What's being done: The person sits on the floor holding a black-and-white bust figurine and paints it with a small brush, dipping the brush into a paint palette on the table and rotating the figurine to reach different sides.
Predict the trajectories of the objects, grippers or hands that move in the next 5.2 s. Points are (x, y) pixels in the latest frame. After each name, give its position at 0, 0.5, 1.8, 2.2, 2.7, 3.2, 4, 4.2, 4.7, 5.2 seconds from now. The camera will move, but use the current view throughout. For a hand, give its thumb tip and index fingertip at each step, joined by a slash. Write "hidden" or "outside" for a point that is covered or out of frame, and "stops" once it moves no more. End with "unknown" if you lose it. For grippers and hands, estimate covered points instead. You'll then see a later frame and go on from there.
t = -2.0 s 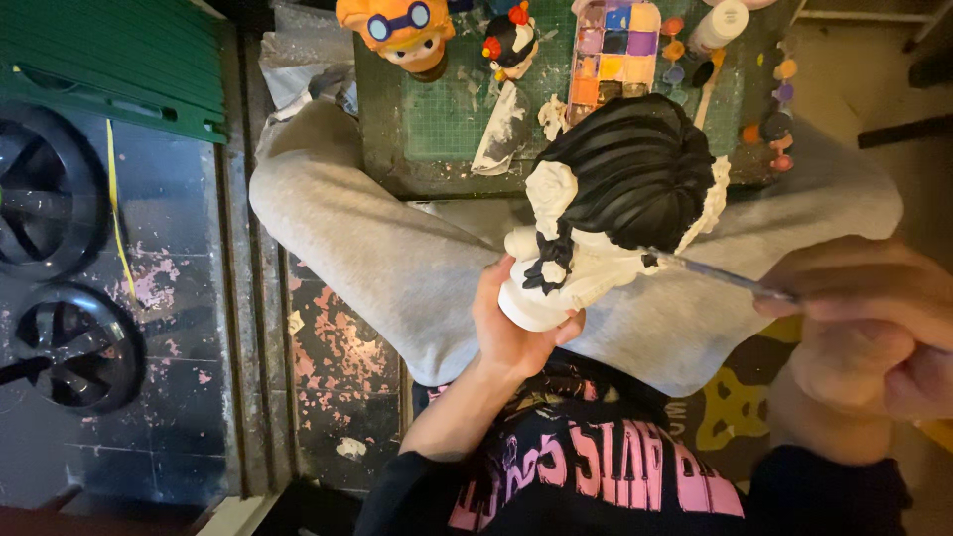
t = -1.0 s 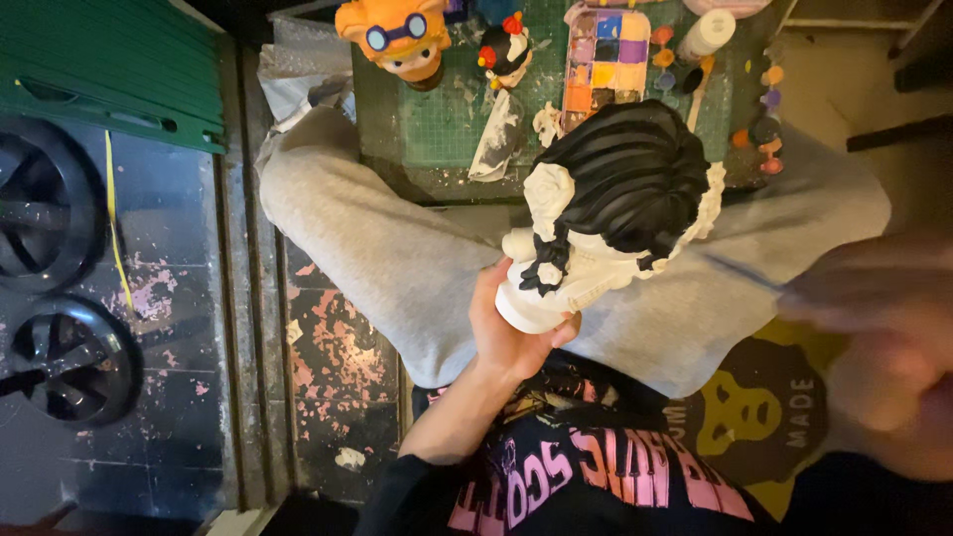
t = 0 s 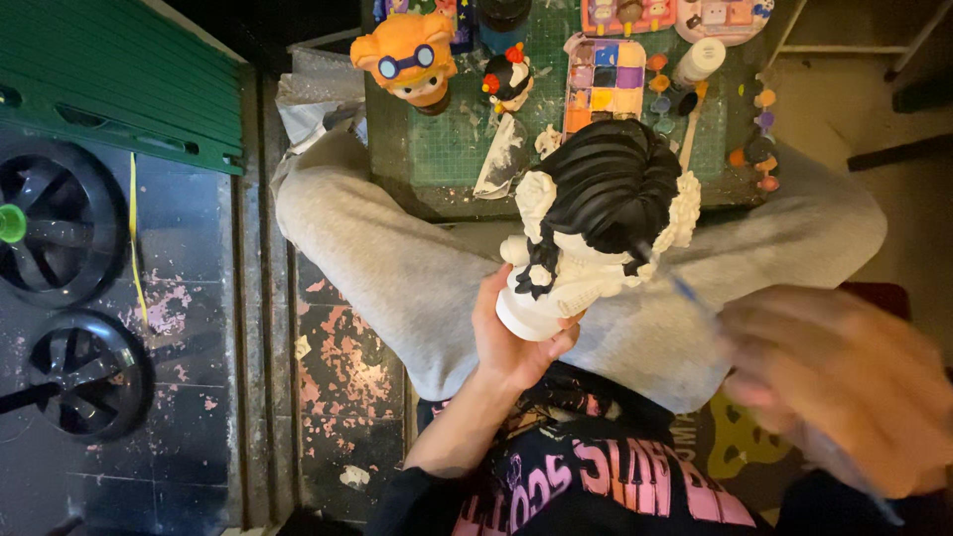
white figurine with black hair: (597, 222) (598, 222) (597, 222) (593, 225) (591, 225) (594, 224) (594, 226) (594, 226) (591, 226) (579, 266)
thin blue paintbrush: (767, 375) (764, 310) (783, 374) (798, 364) (784, 383) (767, 378) (772, 363) (759, 372) (785, 375) (802, 331)
left hand: (504, 263)/(559, 258) (504, 262)/(556, 263) (496, 265)/(547, 267) (494, 266)/(545, 263) (497, 263)/(551, 262) (499, 262)/(552, 261) (499, 263)/(550, 266) (497, 265)/(548, 264) (491, 269)/(527, 259) (487, 294)/(504, 269)
right hand: (718, 351)/(725, 313) (753, 346)/(747, 295) (741, 369)/(742, 327) (748, 365)/(751, 329) (722, 372)/(746, 327) (720, 363)/(735, 336) (754, 364)/(759, 335) (708, 346)/(710, 324) (758, 363)/(752, 323) (825, 349)/(803, 333)

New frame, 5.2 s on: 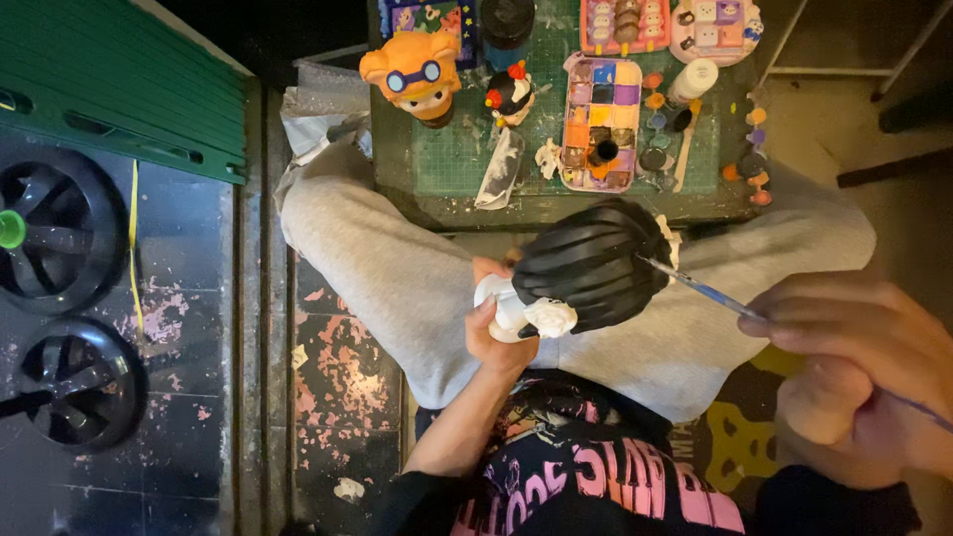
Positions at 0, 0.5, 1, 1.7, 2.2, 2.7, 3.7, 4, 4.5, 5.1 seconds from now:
white figurine with black hair: (578, 275) (572, 278) (575, 274) (581, 274) (590, 297) (595, 306) (582, 304) (581, 314) (573, 316) (573, 310)
thin blue paintbrush: (794, 337) (782, 385) (777, 383) (778, 397) (800, 410) (803, 441) (786, 373) (767, 408) (776, 425) (775, 381)
left hand: (488, 302)/(504, 278) (489, 309)/(500, 278) (488, 303)/(502, 277) (490, 312)/(495, 277) (500, 339)/(487, 298) (505, 350)/(487, 308) (536, 368)/(507, 358) (536, 379)/(507, 381) (530, 389)/(505, 386) (532, 379)/(508, 385)
right hand: (815, 353)/(795, 338) (771, 369)/(770, 350) (756, 366)/(751, 347) (777, 412)/(754, 369) (914, 491)/(825, 422) (886, 497)/(836, 449) (809, 391)/(807, 366) (799, 452)/(762, 395) (785, 455)/(746, 403) (815, 416)/(796, 374)

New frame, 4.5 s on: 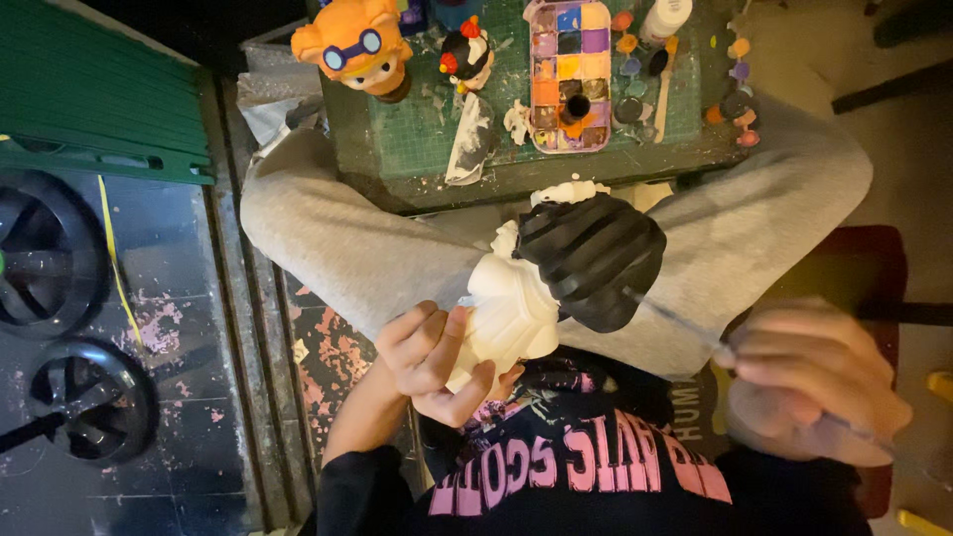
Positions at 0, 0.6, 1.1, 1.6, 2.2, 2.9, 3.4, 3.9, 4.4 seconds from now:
white figurine with black hair: (554, 284) (553, 278) (552, 267) (558, 262) (548, 245) (565, 272) (569, 272) (568, 270) (562, 269)
thin blue paintbrush: (774, 378) (771, 332) (762, 341) (750, 341) (741, 327) (772, 336) (756, 333) stops
left hand: (517, 365)/(487, 367) (518, 354)/(490, 365) (522, 342)/(493, 355) (520, 337)/(510, 360) (501, 315)/(506, 333) (492, 351)/(505, 361) (509, 348)/(511, 361) (500, 347)/(514, 362) (500, 353)/(508, 361)
right hand: (784, 410)/(742, 356) (815, 367)/(793, 322) (769, 365)/(756, 324) (732, 349)/(727, 317) (738, 330)/(732, 308) (781, 323)/(756, 306) (761, 345)/(745, 319) (758, 349)/(748, 317) (756, 350)/(752, 314)

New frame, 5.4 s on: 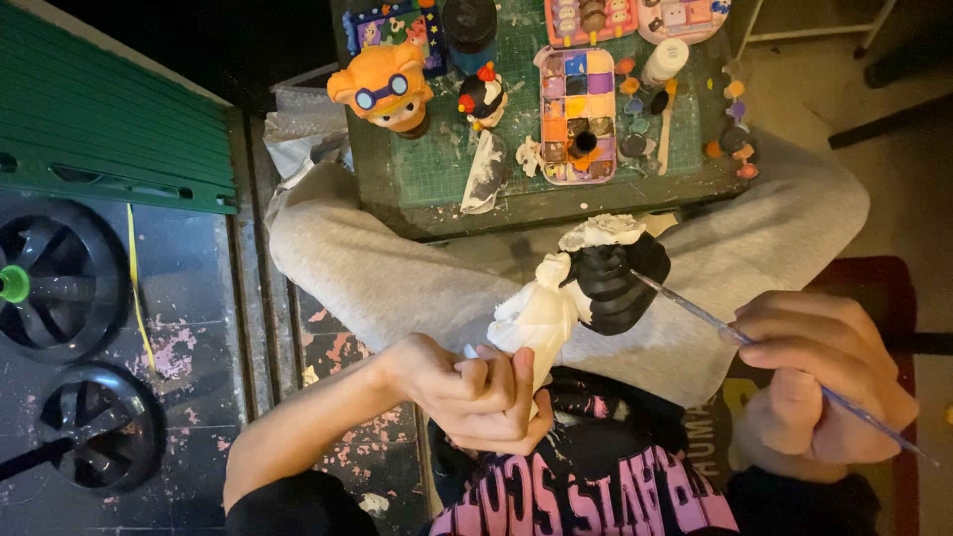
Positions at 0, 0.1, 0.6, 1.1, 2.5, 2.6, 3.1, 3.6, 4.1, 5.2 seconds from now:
white figurine with black hair: (576, 295) (576, 294) (574, 292) (575, 291) (538, 230) (540, 231) (536, 238) (476, 222) (531, 202) (550, 170)
thin blue paintbrush: (780, 368) (780, 368) (779, 361) (776, 351) (809, 309) (795, 309) (773, 315) (777, 239) (737, 289) (715, 277)
left hand: (522, 374)/(532, 384) (522, 370)/(533, 383) (527, 368)/(541, 385) (531, 372)/(542, 384) (498, 309)/(459, 297) (497, 313)/(457, 300) (506, 326)/(462, 324) (414, 295)/(410, 263) (493, 253)/(535, 236) (500, 248)/(531, 224)
right hand: (789, 360)/(762, 337) (775, 359)/(751, 340) (784, 357)/(759, 331) (776, 345)/(748, 331) (873, 329)/(829, 300) (854, 333)/(812, 303) (789, 330)/(764, 294) (840, 237)/(800, 244) (779, 297)/(753, 286) (781, 290)/(747, 284)

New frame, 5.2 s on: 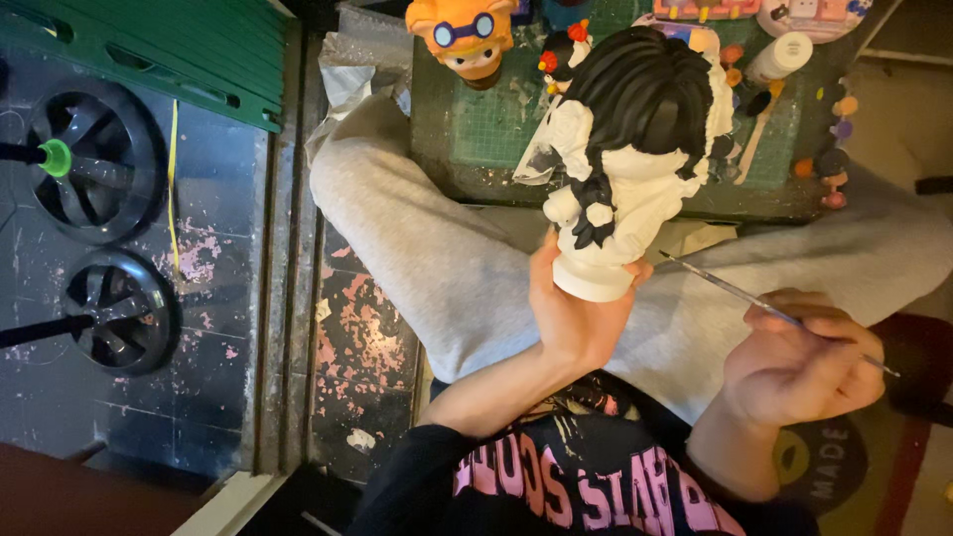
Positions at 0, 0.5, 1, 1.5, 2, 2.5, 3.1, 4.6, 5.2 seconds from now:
white figurine with black hair: (628, 158) (616, 155) (618, 158) (616, 160) (614, 166) (576, 169) (576, 175) (580, 186) (593, 173)
thin blue paintbrush: (780, 314) (788, 347) (813, 347) (815, 345) (810, 343) (803, 341) (799, 342) (789, 345) (787, 339)
left hand: (551, 232)/(592, 213) (543, 216)/(606, 208) (542, 223)/(624, 219) (545, 223)/(622, 221) (548, 220)/(624, 240) (585, 235)/(606, 254) (553, 231)/(602, 232) (541, 240)/(605, 254) (530, 237)/(602, 228)
right hand: (857, 348)/(815, 330) (881, 359)/(820, 354) (921, 359)/(841, 358) (926, 350)/(844, 356) (917, 344)/(838, 354) (908, 338)/(829, 351) (899, 342)/(826, 352) (886, 340)/(817, 352) (883, 333)/(814, 346)

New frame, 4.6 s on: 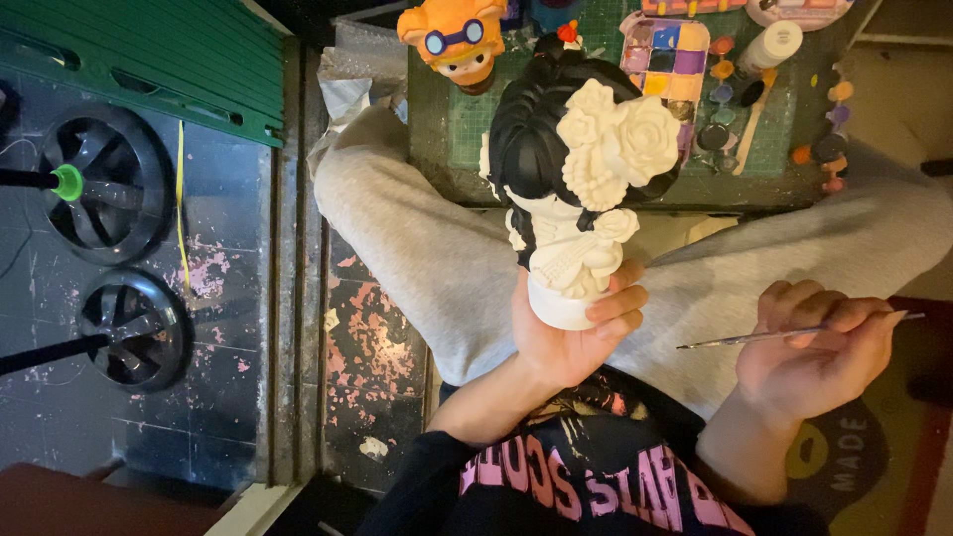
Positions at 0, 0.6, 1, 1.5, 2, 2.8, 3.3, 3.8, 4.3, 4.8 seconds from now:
white figurine with black hair: (578, 182) (590, 168) (591, 171) (601, 176) (596, 189) (583, 174) (524, 163) (533, 151) stops
thin blue paintbrush: (800, 332) (797, 327) (796, 327) (796, 327) (794, 324) (842, 317) (792, 182) (718, 122) (696, 118) (698, 115)
left hand: (542, 238)/(605, 249) (531, 236)/(602, 223) (530, 239)/(600, 224) (527, 254)/(602, 229) (523, 257)/(614, 241) (515, 241)/(600, 225) (477, 218)/(536, 196) (478, 203)/(530, 183) stops
right hand: (899, 322)/(828, 338) (896, 316)/(826, 332) (896, 318)/(823, 333) (901, 313)/(824, 335) (897, 311)/(821, 332) (923, 316)/(852, 326) (784, 166)/(765, 181) (705, 114)/(715, 111) (704, 115)/(710, 116) (717, 104)/(717, 125)

